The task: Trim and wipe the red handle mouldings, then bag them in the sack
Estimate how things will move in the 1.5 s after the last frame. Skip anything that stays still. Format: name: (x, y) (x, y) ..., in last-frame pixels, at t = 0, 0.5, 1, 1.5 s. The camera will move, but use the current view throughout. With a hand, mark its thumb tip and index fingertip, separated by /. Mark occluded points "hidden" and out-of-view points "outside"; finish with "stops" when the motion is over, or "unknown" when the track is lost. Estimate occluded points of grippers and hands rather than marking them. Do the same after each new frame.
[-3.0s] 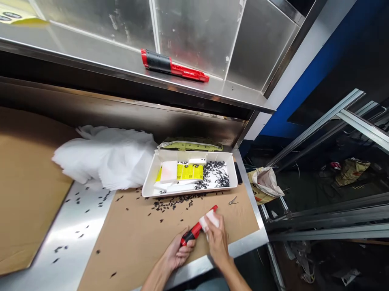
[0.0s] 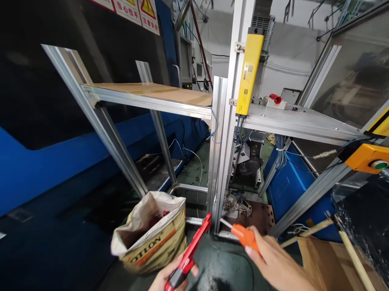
red and black handle moulding: (190, 252) (178, 245) (176, 249) (186, 250)
orange air blow gun: (244, 236) (233, 255) (227, 261) (227, 256)
left hand: (187, 258)/(190, 255) (176, 249)/(183, 237) (188, 257)/(183, 245) (173, 268)/(179, 252)
right hand: (247, 259)/(242, 241) (235, 289)/(229, 269) outside/(224, 269) (233, 282)/(228, 260)

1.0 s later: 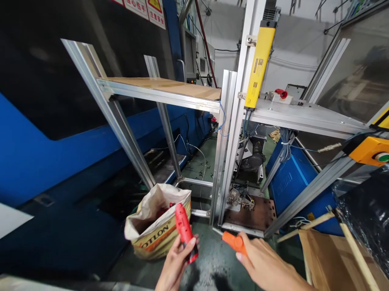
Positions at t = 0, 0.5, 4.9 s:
red and black handle moulding: (185, 232) (195, 233) hidden
left hand: (197, 239)/(192, 229) (184, 248)/(188, 235) unknown
right hand: (237, 268)/(231, 249) (240, 259)/(234, 241) unknown

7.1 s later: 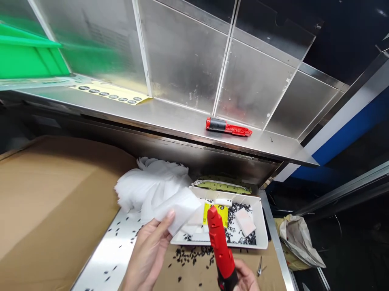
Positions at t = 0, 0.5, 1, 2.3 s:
white foam sleeve: (179, 210) (188, 218) (211, 225) outside
left hand: (180, 209)/(177, 206) (207, 227)/(198, 219) (214, 248)/(212, 233) outside

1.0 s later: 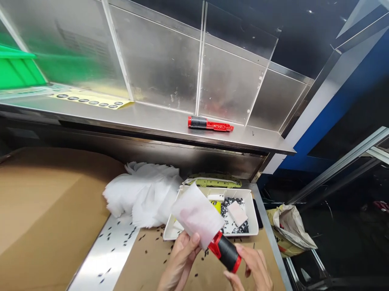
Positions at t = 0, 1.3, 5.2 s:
white foam sleeve: (197, 214) outside hidden
left hand: (199, 232)/(200, 223) outside unknown

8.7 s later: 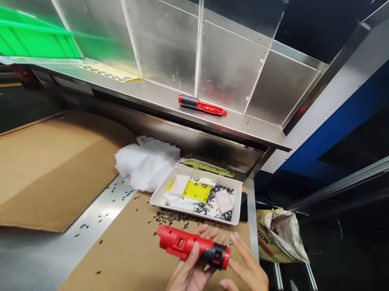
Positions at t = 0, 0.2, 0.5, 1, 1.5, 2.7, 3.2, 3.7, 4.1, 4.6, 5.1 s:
red and black handle moulding: (193, 247) (167, 257) (154, 261) (158, 251) (154, 251) (178, 207) (159, 207) (165, 235) (170, 258) (174, 271) (174, 271)
metal nail clippers: hidden (230, 244) (230, 244) (230, 244) (230, 244) hidden (232, 243) (225, 246) (159, 273) (148, 286) (147, 287)
left hand: (192, 243)/(201, 228) (159, 254)/(173, 237) (136, 265)/(154, 248) (143, 245)/(159, 233) unknown
right hand: (215, 281)/(215, 258) (189, 278)/(185, 266) (155, 283)/(157, 271) (155, 262)/(156, 255) (164, 225)/(163, 224) (215, 230)/(217, 216) (237, 243)/(234, 240) (227, 252)/(223, 246) (157, 284)/(161, 264) (154, 288)/(151, 281) (153, 285)/(150, 280)

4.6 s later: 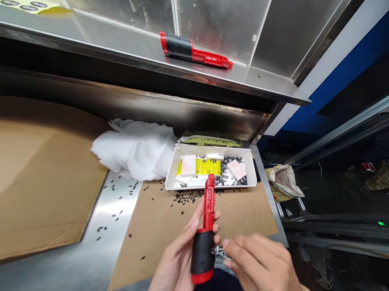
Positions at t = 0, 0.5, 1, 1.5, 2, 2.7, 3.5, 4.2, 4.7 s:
red and black handle moulding: (206, 230) (207, 229) (208, 229) (211, 229) (210, 230) (211, 227) (211, 228) (214, 228) (211, 228)
left hand: (202, 219)/(207, 204) (207, 224)/(202, 201) (209, 223)/(204, 201) (212, 224)/(208, 202) (210, 225)/(209, 202) (216, 220)/(212, 197) (214, 222)/(209, 198) (216, 219)/(213, 199) (210, 219)/(212, 202)

